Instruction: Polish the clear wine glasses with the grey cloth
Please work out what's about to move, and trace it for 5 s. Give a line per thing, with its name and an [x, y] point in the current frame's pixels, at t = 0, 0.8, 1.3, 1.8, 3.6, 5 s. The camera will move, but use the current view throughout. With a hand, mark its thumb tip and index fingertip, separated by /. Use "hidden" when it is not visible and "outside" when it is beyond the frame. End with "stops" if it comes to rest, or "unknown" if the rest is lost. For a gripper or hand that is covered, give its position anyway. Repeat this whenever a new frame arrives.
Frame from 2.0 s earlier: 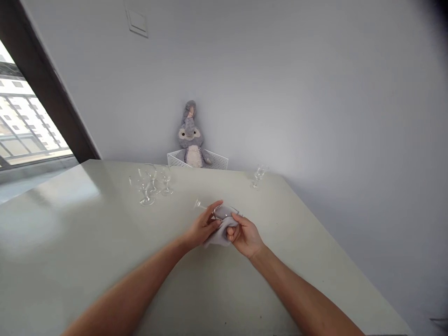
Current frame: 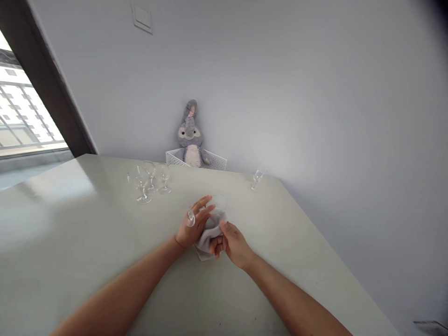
grey cloth: [209, 235] [208, 272] [208, 272] [208, 272] [246, 223] [225, 228]
clear wine glass: [206, 211] [239, 206] [262, 185] stops
clear wine glass: [163, 178] [163, 178] [163, 178] [163, 178] [209, 203] [212, 215]
left hand: [211, 216]/[214, 208] [219, 216]/[224, 214] [215, 213]/[220, 212] [200, 204]/[203, 203] [209, 203]/[207, 198] [219, 214]/[224, 211]
right hand: [222, 222]/[211, 233] [231, 208]/[238, 200] [256, 184]/[264, 182] [242, 209]/[240, 212] [255, 207]/[250, 203] [220, 232]/[216, 233]

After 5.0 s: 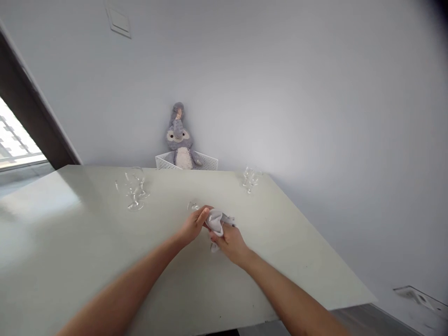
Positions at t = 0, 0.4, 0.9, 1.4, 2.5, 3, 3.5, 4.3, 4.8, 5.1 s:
grey cloth: [217, 225] [216, 225] [218, 228] [219, 236] [228, 222] [222, 222] [223, 236] [205, 253] stops
clear wine glass: [205, 215] [206, 215] [207, 213] [214, 215] [220, 222] [221, 211] [221, 210] [183, 198] [245, 200] [259, 191]
left hand: [212, 213]/[216, 210] [210, 212]/[216, 207] [214, 216]/[219, 208] [204, 215]/[213, 206] [212, 220]/[212, 215] [215, 226]/[218, 212] [213, 211]/[210, 196] [194, 202]/[177, 187] [215, 220]/[206, 198] [214, 216]/[208, 199]
right hand: [213, 230]/[210, 231] [211, 235]/[208, 233] [213, 231]/[212, 233] [218, 222]/[215, 227] [231, 208]/[224, 212] [226, 215]/[220, 223] [217, 222]/[216, 228] [212, 237]/[207, 225] [237, 208]/[236, 214] [257, 199]/[256, 203]

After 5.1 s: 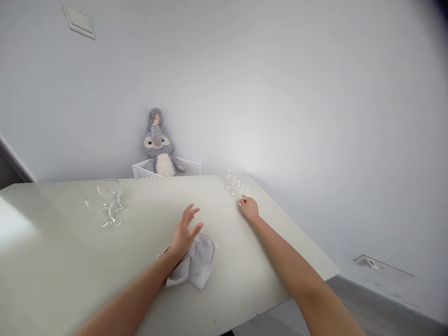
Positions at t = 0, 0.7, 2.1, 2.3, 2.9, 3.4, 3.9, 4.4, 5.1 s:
grey cloth: [196, 261] [182, 266] [200, 244] [199, 242] [195, 243] [194, 239] [197, 240] [215, 214] [209, 226]
clear wine glass: [112, 196] [112, 196] [182, 216] [186, 220] [188, 218] [190, 219] [197, 218] [192, 215] [201, 221]
left hand: [200, 222]/[194, 205] [167, 207]/[164, 201] [190, 220]/[187, 210] [194, 225]/[193, 212] [190, 222]/[195, 211] [193, 220]/[197, 212] [190, 220]/[193, 213] [181, 222]/[182, 215] [193, 227]/[194, 217]
right hand: [241, 200]/[240, 204] [194, 261]/[195, 255] [195, 232]/[190, 231] [193, 235]/[191, 234] [198, 228]/[191, 230] [202, 221]/[194, 226] [198, 225]/[195, 225] [216, 215]/[208, 210] [214, 206]/[206, 210]

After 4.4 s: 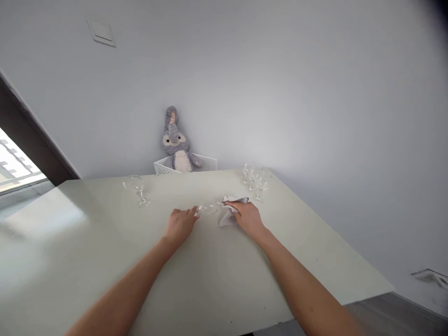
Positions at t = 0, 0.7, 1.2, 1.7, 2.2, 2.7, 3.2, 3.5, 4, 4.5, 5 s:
grey cloth: [231, 210] [224, 222] [219, 221] [215, 227] [200, 238] [199, 262] [199, 262] [199, 262] [178, 255] [196, 253] [208, 235]
clear wine glass: [207, 210] [216, 216] [218, 207] [202, 207] [183, 201] [215, 216] [267, 196] stops
clear wine glass: [137, 190] [137, 190] [137, 190] [137, 190] [137, 190] [137, 190] [137, 190] [137, 190] [137, 190] [141, 193] [192, 202]
left hand: [197, 216]/[198, 210] [209, 221]/[209, 212] [210, 225]/[216, 211] [206, 207]/[199, 197] [183, 194]/[173, 190] [221, 227]/[207, 200] [186, 202]/[184, 197] [181, 203]/[180, 199] [130, 206]/[134, 204] [128, 195]/[140, 193] [193, 206]/[192, 195]
right hand: [231, 211]/[224, 205] [229, 202]/[221, 205] [216, 214]/[212, 212] [214, 229]/[209, 223] [202, 254]/[192, 238] [214, 223]/[212, 220] [263, 205]/[265, 214] [266, 203]/[268, 208] [178, 282]/[179, 253] [195, 228]/[195, 239] [218, 207]/[212, 199]

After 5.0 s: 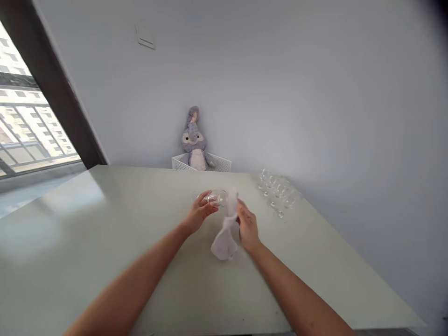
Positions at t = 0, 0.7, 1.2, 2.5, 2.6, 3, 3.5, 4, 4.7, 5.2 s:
grey cloth: [227, 231] [218, 236] [213, 236] [226, 206] [231, 206] [228, 217] [232, 224] [222, 226] [216, 246] [216, 246]
clear wine glass: [212, 199] [215, 207] [216, 209] [221, 207] [224, 210] [228, 203] [235, 200] [217, 206] [201, 197] [259, 209]
left hand: [213, 202]/[211, 192] [219, 209]/[221, 203] [218, 206]/[221, 205] [210, 213]/[210, 215] [214, 216]/[214, 220] [217, 211]/[218, 203] [230, 218]/[233, 207] [217, 202]/[215, 195] [211, 204]/[196, 189] [227, 223]/[222, 201]
right hand: [238, 207]/[231, 198] [222, 219]/[220, 224] [215, 226]/[215, 225] [221, 223]/[215, 212] [226, 215]/[220, 209] [242, 201]/[237, 203] [233, 207]/[227, 207] [220, 219]/[220, 224] [221, 223]/[217, 212] [250, 216]/[248, 223]

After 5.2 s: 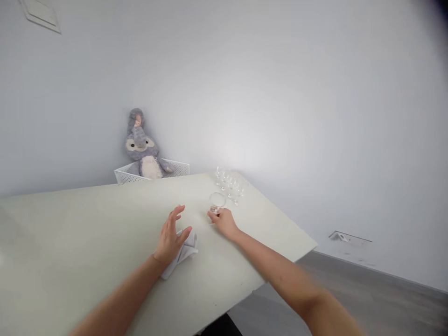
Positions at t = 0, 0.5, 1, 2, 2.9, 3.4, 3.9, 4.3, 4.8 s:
grey cloth: [182, 251] [182, 251] [182, 251] [188, 277] [187, 185] [108, 208] [135, 239] [217, 236] outside
clear wine glass: [217, 204] [248, 204] stops
left hand: [189, 226]/[180, 207] [189, 224]/[186, 209] [177, 214]/[174, 205] [168, 256]/[170, 242] unknown
right hand: [210, 213]/[210, 220] [243, 209]/[245, 217] [236, 229]/[233, 229] [197, 303]/[189, 273] [179, 190]/[183, 184] [91, 221]/[100, 209] [127, 255]/[131, 235] [213, 252]/[213, 231] outside

